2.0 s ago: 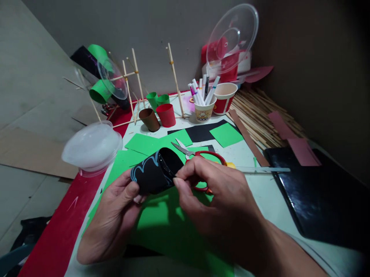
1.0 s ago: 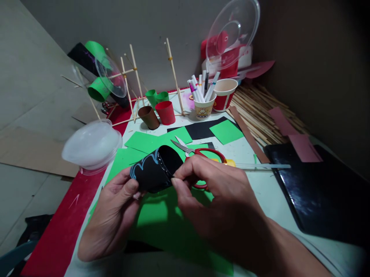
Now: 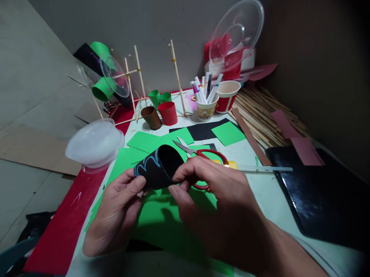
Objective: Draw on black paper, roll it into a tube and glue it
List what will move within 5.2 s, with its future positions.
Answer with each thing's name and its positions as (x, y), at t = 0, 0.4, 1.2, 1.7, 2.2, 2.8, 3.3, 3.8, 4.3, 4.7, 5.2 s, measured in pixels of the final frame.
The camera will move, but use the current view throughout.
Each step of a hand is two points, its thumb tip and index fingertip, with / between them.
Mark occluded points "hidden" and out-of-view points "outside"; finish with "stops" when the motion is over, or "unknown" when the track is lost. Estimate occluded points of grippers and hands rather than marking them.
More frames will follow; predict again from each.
black paper tube with blue drawings: (158, 168) (158, 167) (146, 167) (140, 165) (142, 170) (138, 174) (160, 195) (167, 190) (177, 172) (169, 173) (173, 173)
left hand: (153, 175)/(147, 168) (154, 177)/(147, 170) (148, 174)/(141, 165) (126, 172)/(132, 156) (132, 174)/(134, 162) (134, 178)/(127, 171) (161, 194)/(149, 170) (140, 186)/(127, 166) (156, 185)/(159, 164) (160, 187)/(152, 158) (165, 183)/(156, 162)
right hand: (173, 185)/(175, 187) (175, 178)/(174, 187) (176, 167)/(166, 173) (209, 138)/(216, 158) (185, 167)/(182, 182) (167, 188)/(175, 171) (167, 199)/(165, 161) (177, 181)/(179, 178) (194, 165)/(195, 164) (182, 184)/(187, 165) (175, 177)/(185, 144)

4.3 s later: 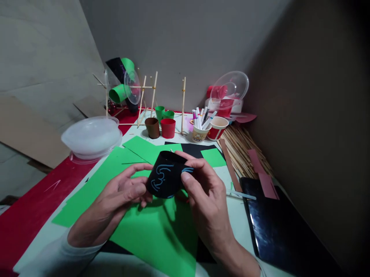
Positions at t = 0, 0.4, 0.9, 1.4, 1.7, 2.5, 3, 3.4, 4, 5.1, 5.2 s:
black paper tube with blue drawings: (168, 175) (162, 174) (163, 176) (171, 170) (161, 174) (158, 186) (154, 200) (157, 196) (171, 175) (158, 173) (157, 174)
left hand: (149, 182)/(153, 167) (151, 184)/(148, 161) (155, 183)/(150, 165) (145, 172)/(145, 174) (159, 189)/(155, 177) (135, 172)/(136, 165) (152, 189)/(150, 197) (150, 188)/(147, 198) (147, 179)/(148, 182) (152, 180)/(153, 166) (149, 179)/(151, 168)
right hand: (183, 171)/(184, 171) (171, 183)/(178, 170) (165, 178)/(179, 155) (179, 164)/(187, 153) (169, 175)/(180, 159) (162, 182)/(166, 190) (147, 201)/(149, 204) (148, 201)/(149, 201) (177, 167)/(174, 171) (158, 185)/(157, 182) (158, 188)/(160, 169)

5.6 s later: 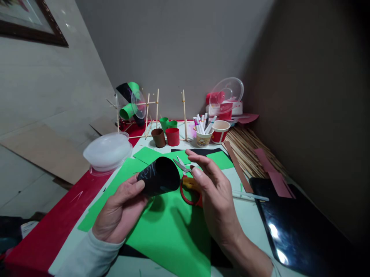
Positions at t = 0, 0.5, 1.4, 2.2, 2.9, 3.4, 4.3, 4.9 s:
black paper tube with blue drawings: (158, 177) (150, 177) (162, 179) (159, 180) (177, 164) (168, 169) (156, 182) (163, 173)
left hand: (150, 179)/(151, 171) (147, 183)/(143, 179) (150, 184)/(146, 176) (149, 187)/(142, 184) (131, 172)/(127, 167) (139, 177)/(138, 168) (152, 180)/(146, 162) (152, 182)/(135, 159)
right hand: (193, 166)/(189, 159) (173, 182)/(171, 175) (174, 179)/(178, 181) (173, 181)/(177, 183) (189, 164)/(192, 164) (181, 173)/(184, 174) (170, 188)/(173, 174) (175, 179)/(185, 169)

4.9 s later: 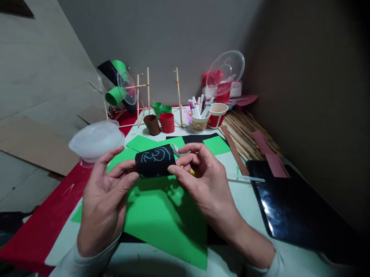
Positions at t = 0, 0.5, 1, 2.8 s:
black paper tube with blue drawings: (156, 161) (151, 163) (129, 161) (144, 167)
left hand: (143, 171)/(123, 147) (152, 171)/(154, 171) (125, 170)/(130, 169) (136, 177)/(136, 188)
right hand: (169, 166)/(180, 155) (166, 169)/(179, 160) (215, 135)/(212, 140) unknown

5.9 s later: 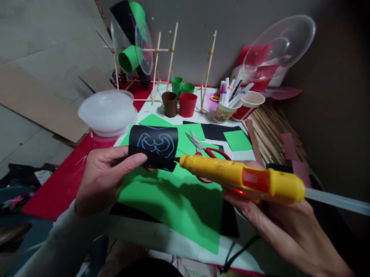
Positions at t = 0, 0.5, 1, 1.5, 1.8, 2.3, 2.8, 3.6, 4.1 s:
black paper tube with blue drawings: (153, 147) (145, 141) (143, 144) (164, 161) (190, 164) (201, 157) (199, 161) (192, 163) (185, 162)
yellow hot glue gun: hidden (225, 147) (222, 155) (229, 157) stops
left hand: (151, 157)/(150, 157) (145, 152)/(141, 146) (141, 156)/(128, 166) (161, 171)/(151, 178) (186, 177)/(173, 192) (198, 173)/(192, 165) (193, 166)/(185, 156) (192, 166)/(183, 157) (193, 167)/(182, 155)

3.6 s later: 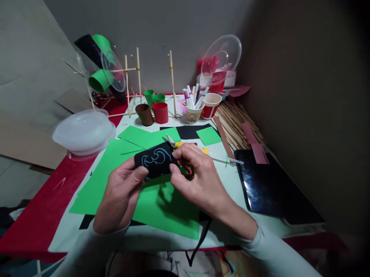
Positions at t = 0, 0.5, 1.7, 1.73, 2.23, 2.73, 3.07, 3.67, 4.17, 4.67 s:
black paper tube with blue drawings: (156, 162) (150, 161) (167, 153) (167, 152) (163, 161) (162, 170) (159, 174) (174, 157) (173, 158) (161, 175)
left hand: (153, 164)/(152, 158) (156, 164)/(152, 157) (159, 177)/(156, 174) (155, 176)/(152, 171) (160, 158)/(150, 146) (167, 164)/(156, 157) (165, 169)/(154, 156) (95, 176)/(88, 171) (123, 191)/(129, 190) (146, 172)/(143, 148)
right hand: (173, 165)/(175, 168) (167, 165)/(170, 172) (174, 151)/(178, 130) (175, 151)/(179, 130) (168, 163)/(173, 136) (172, 162)/(174, 139) (168, 164)/(171, 143) (182, 146)/(190, 135) (180, 146)/(189, 135) (170, 167)/(175, 146)

